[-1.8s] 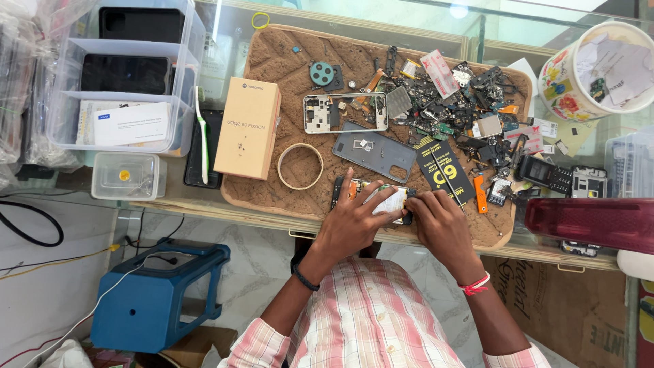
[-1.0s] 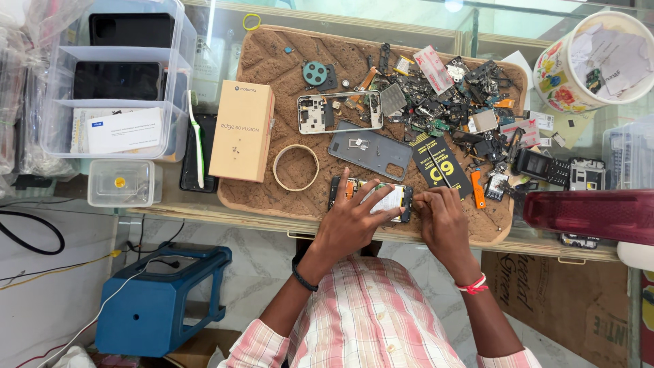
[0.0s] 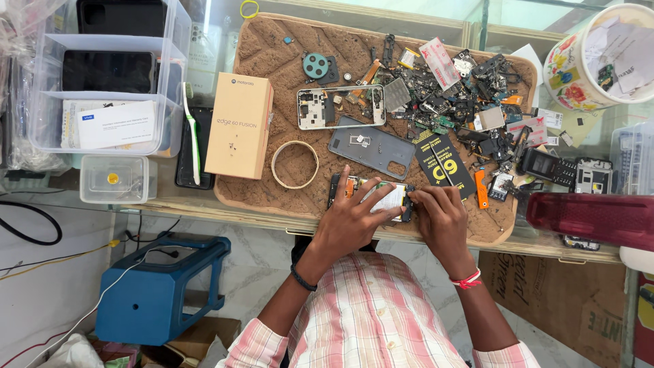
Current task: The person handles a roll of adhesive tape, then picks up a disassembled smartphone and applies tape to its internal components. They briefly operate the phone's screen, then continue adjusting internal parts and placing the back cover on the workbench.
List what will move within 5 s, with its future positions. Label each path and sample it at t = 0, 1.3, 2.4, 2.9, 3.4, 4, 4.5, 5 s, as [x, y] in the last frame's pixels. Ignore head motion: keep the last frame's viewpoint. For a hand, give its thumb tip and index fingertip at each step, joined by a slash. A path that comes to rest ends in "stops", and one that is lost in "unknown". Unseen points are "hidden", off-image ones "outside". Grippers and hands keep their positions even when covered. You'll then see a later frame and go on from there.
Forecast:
left hand: [382, 219]/[402, 209] [383, 219]/[402, 209] [384, 218]/[404, 210] [383, 217]/[406, 208] [385, 218]/[408, 210] [377, 216]/[403, 210] [368, 219]/[398, 210] [369, 223]/[396, 214]
right hand: [420, 203]/[414, 193] [420, 211]/[410, 194] [424, 213]/[415, 197] [424, 210]/[417, 197] [426, 209]/[421, 197] [449, 201]/[449, 193] [448, 204]/[448, 196] [446, 206]/[446, 198]

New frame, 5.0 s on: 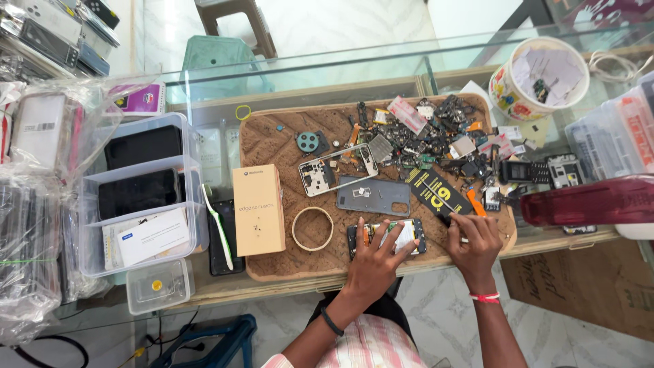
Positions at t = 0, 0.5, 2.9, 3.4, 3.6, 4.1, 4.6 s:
gold precision screwdriver: hidden hidden hidden hidden hidden [398, 269] [444, 243]
right hand: [456, 222]/[453, 214] [456, 218]/[455, 213] [460, 217]/[463, 212] [460, 219]/[463, 215] [458, 219]/[460, 214] [434, 247]/[425, 232] [433, 256]/[438, 223]

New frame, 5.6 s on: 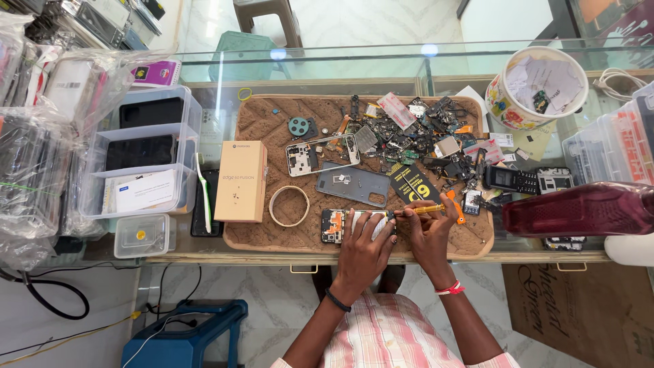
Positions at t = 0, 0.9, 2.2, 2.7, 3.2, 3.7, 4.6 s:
gold precision screwdriver: [423, 210] [393, 210] [395, 209] [388, 210] [408, 213] [419, 217] [402, 220]
right hand: [408, 213]/[435, 193] [390, 217]/[391, 197] [396, 216]/[396, 194] [395, 222]/[388, 200] [404, 217]/[416, 197] [409, 223]/[430, 201] [398, 223]/[406, 207]

